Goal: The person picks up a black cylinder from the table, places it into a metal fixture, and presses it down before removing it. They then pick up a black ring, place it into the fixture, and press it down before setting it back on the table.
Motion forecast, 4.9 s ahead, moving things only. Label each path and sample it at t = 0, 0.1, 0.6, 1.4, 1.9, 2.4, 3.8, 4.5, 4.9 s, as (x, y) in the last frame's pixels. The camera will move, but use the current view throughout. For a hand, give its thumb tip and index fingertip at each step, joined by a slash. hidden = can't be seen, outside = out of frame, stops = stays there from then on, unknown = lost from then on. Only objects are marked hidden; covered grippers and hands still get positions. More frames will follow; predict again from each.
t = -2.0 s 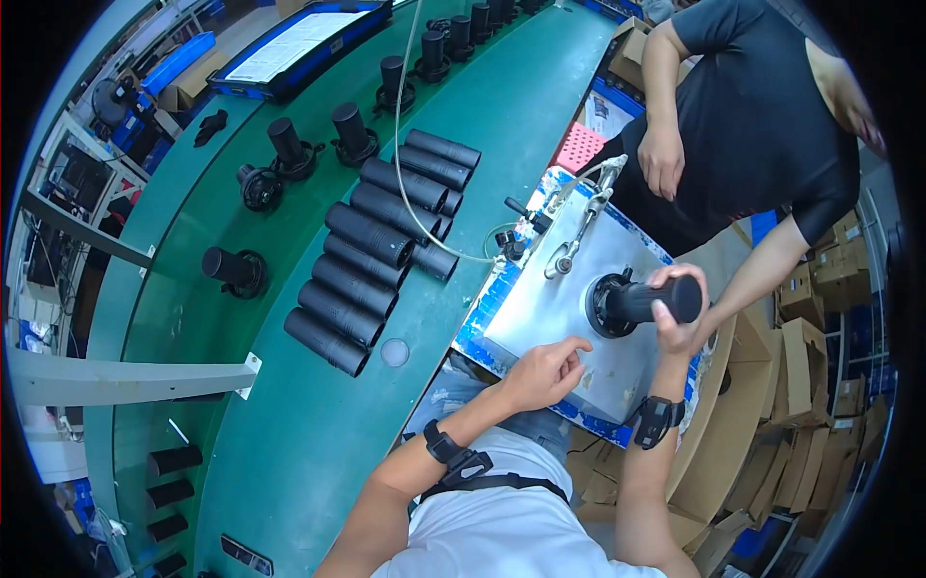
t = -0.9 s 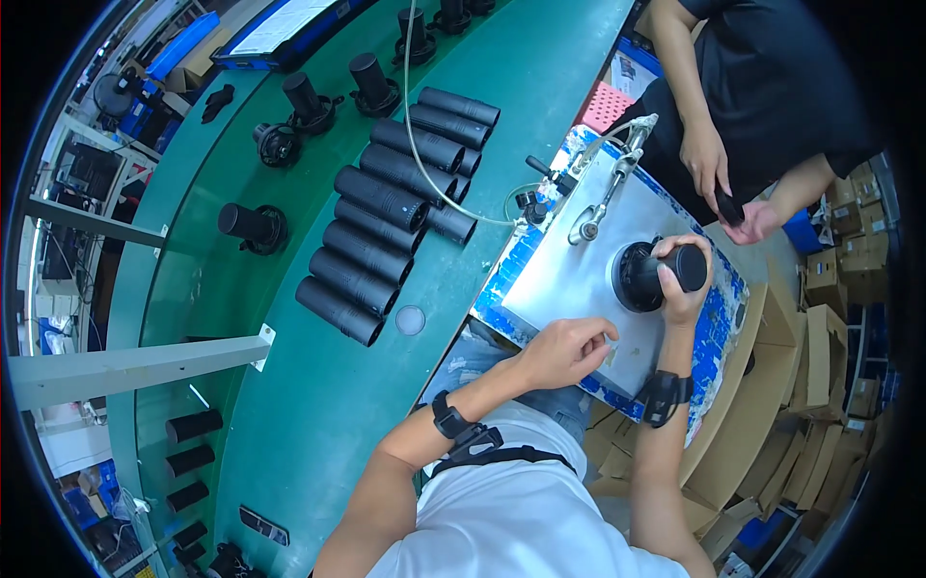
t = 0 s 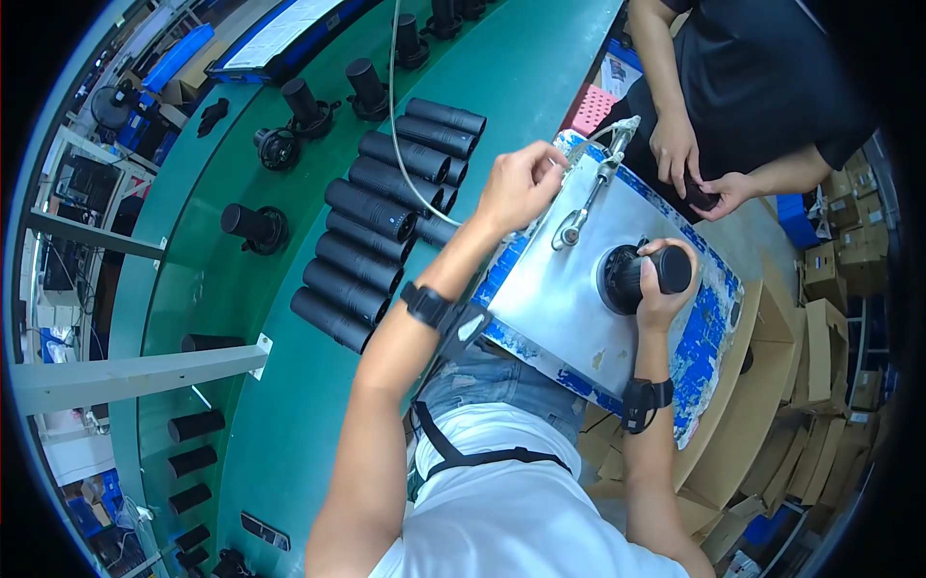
black cylinder: (655, 273) (655, 274) (664, 272) (299, 279) (241, 258) hidden (270, 227) stops
black cylinder: (213, 344) (213, 344) (213, 344) (213, 344) (213, 344) hidden (643, 387) (666, 399) (708, 386)
left hand: (559, 173)/(562, 167) (540, 162)/(542, 154) (533, 170)/(513, 173) (349, 270)/(299, 248) (246, 243)/(221, 256) (307, 314)/(274, 305) (568, 368)/(573, 340) (595, 317)/(613, 330) (619, 374)/(644, 337)
right hand: (647, 265)/(668, 242) (641, 264)/(661, 239) (658, 248)/(676, 231) (605, 354)/(605, 339) (590, 346)/(591, 342) (541, 346)/(546, 339) (669, 380)/(675, 345) (645, 417)/(681, 378) (723, 388)/(732, 339)

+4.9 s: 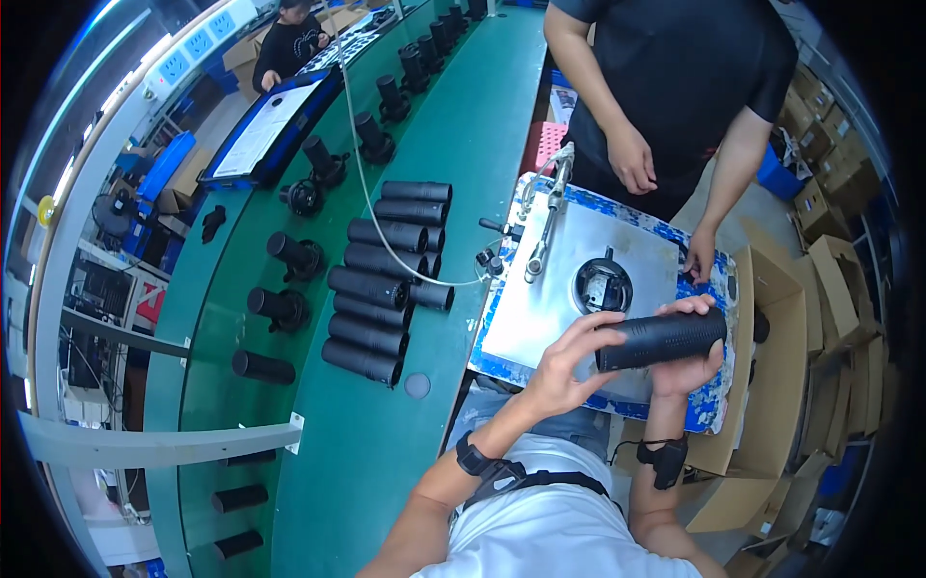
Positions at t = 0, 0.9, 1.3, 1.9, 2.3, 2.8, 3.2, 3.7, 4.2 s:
black cylinder: (278, 306) (278, 306) (278, 306) (278, 306) (278, 306) (278, 306) (278, 306) (278, 306) (272, 261)
black cylinder: (660, 340) (634, 277) (622, 265) (619, 275) (620, 274) (617, 270) (618, 340) (263, 370) (272, 354)
left hand: (613, 372)/(621, 330) (586, 341)/(585, 321) (585, 343)/(586, 331) (585, 343)/(586, 332) (538, 269)/(543, 260) (487, 225)/(476, 225) (578, 366)/(556, 292) (264, 356)/(240, 368) (308, 257)/(294, 245)
right hand: (716, 351)/(712, 305) (663, 285)/(677, 248) (619, 255)/(632, 236) (610, 263)/(625, 253) (613, 274)/(620, 251) (605, 264)/(615, 245) (645, 368)/(646, 286) (597, 342)/(592, 321) (593, 336)/(592, 328)

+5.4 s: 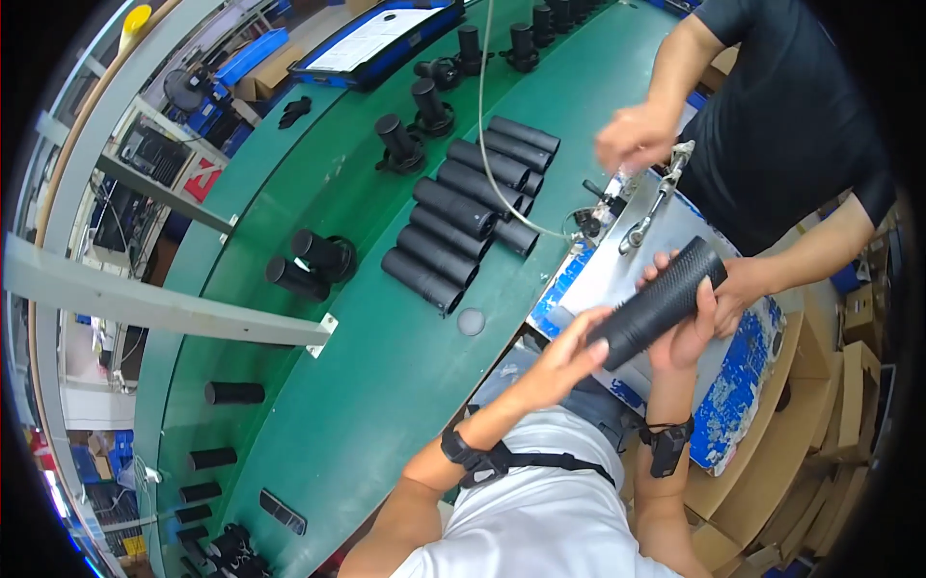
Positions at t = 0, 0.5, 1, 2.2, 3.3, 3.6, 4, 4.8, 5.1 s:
black cylinder: (655, 305) (701, 369) (734, 348) (710, 267) (707, 279) (708, 282) (676, 322) (415, 141) (415, 131)
black cylinder: (297, 279) (297, 279) (297, 279) (297, 279) (297, 279) (297, 279) (297, 279) (297, 279) (317, 252)
left hand: (606, 345)/(612, 310) (627, 396)/(640, 354) (660, 407)/(680, 345) (656, 359)/(662, 350) (603, 193)/(589, 192) (605, 181)/(595, 170) (661, 372)/(676, 288) (403, 143)/(393, 138) (365, 176)/(344, 171)
right hand: (705, 288)/(669, 255) (733, 395)/(724, 347) (758, 405)/(769, 353) (709, 282)/(713, 253) (696, 261)/(713, 261) (722, 261)/(729, 259) (795, 333)/(749, 246) (676, 362)/(682, 346) (669, 362)/(672, 354)

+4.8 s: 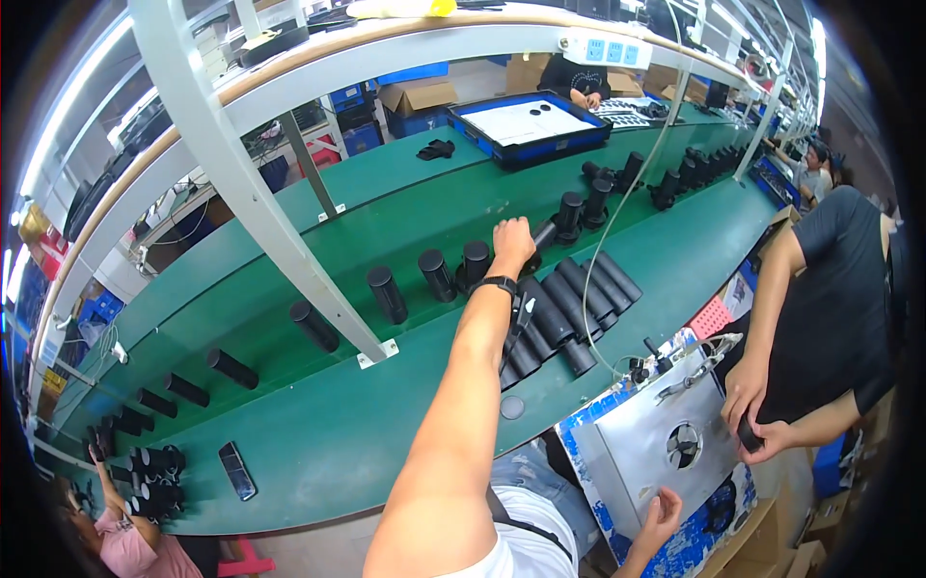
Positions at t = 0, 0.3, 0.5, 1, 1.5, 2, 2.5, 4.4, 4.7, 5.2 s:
black cylinder: (535, 240) (583, 216) stops
black cylinder: (437, 275) (443, 277) (447, 279) (605, 434) (700, 472) (697, 510) (711, 523) (709, 438) (710, 439) (654, 403)
left hand: (524, 236)/(518, 228) (484, 247)/(467, 231) (453, 255)/(436, 247) (583, 429)/(610, 394) (644, 497)/(658, 465) (650, 488)/(647, 487) (644, 480)/(642, 477) (648, 348)/(640, 339) (647, 355)/(639, 337) (643, 427)/(653, 368)
right hand: (658, 500)/(667, 490) (651, 499)/(656, 494) (650, 496)/(654, 492) (635, 484)/(632, 447) (720, 485)/(714, 452) (721, 531)/(739, 506) (731, 556)/(755, 523) (706, 424)/(721, 425) (709, 422)/(723, 423) (668, 442)/(693, 398)

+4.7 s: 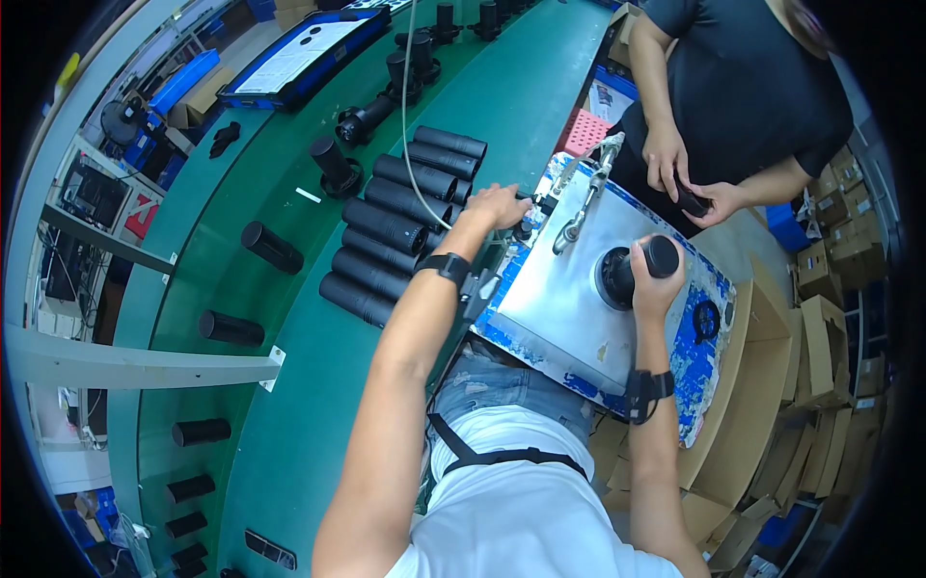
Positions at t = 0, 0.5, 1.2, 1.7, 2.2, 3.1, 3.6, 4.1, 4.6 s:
black cylinder: (647, 263) (535, 276) (260, 256) (276, 233) stops
black cylinder: (272, 247) (272, 247) (272, 247) (280, 214) (277, 200) (658, 365) (672, 366) (664, 346) (648, 262)
left hand: (526, 203)/(508, 188) (541, 309)/(511, 234) (267, 240)/(249, 237) (308, 234)/(279, 199) (325, 201)/(292, 180) (587, 348)/(606, 386) (599, 384)/(607, 372) (558, 555)/(587, 554) (563, 303)/(571, 298)
right hand: (635, 245)/(653, 239) (578, 322)/(589, 241) (622, 328)/(622, 323) (601, 337)/(601, 331) (600, 339)/(602, 329) (716, 381)/(698, 322) (718, 381)/(715, 327) (679, 348)/(694, 311) (643, 251)/(654, 232)

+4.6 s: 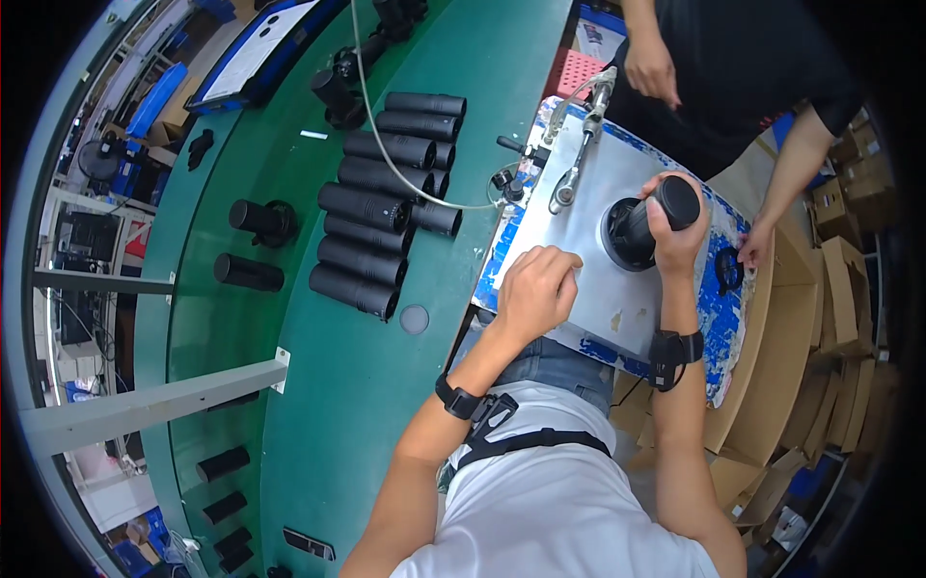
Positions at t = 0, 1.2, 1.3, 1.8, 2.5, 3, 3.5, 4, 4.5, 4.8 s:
black cylinder: (658, 215) (650, 220) (660, 216) (793, 178) (247, 294) (256, 270) stops
black cylinder: (249, 272) (249, 272) (249, 272) (249, 272) (249, 272) (275, 227) (390, 279) (636, 284) (657, 339) (660, 337)
left hand: (565, 270)/(574, 263) (512, 149)/(507, 146) (514, 147)/(508, 144) (578, 227)/(557, 156) (250, 281)/(222, 293) (280, 213)/(247, 195) (321, 219)/(359, 183) (599, 342)/(596, 283) (609, 357)/(618, 333) (612, 387)/(625, 321)
right hand: (651, 204)/(662, 181) (640, 210)/(655, 192) (644, 205)/(659, 188) (813, 175)/(794, 132) (627, 307)/(626, 295) (619, 298)/(619, 294) (596, 300)/(576, 279) (663, 298)/(637, 244) (733, 359)/(717, 299) (738, 356)/(721, 297)

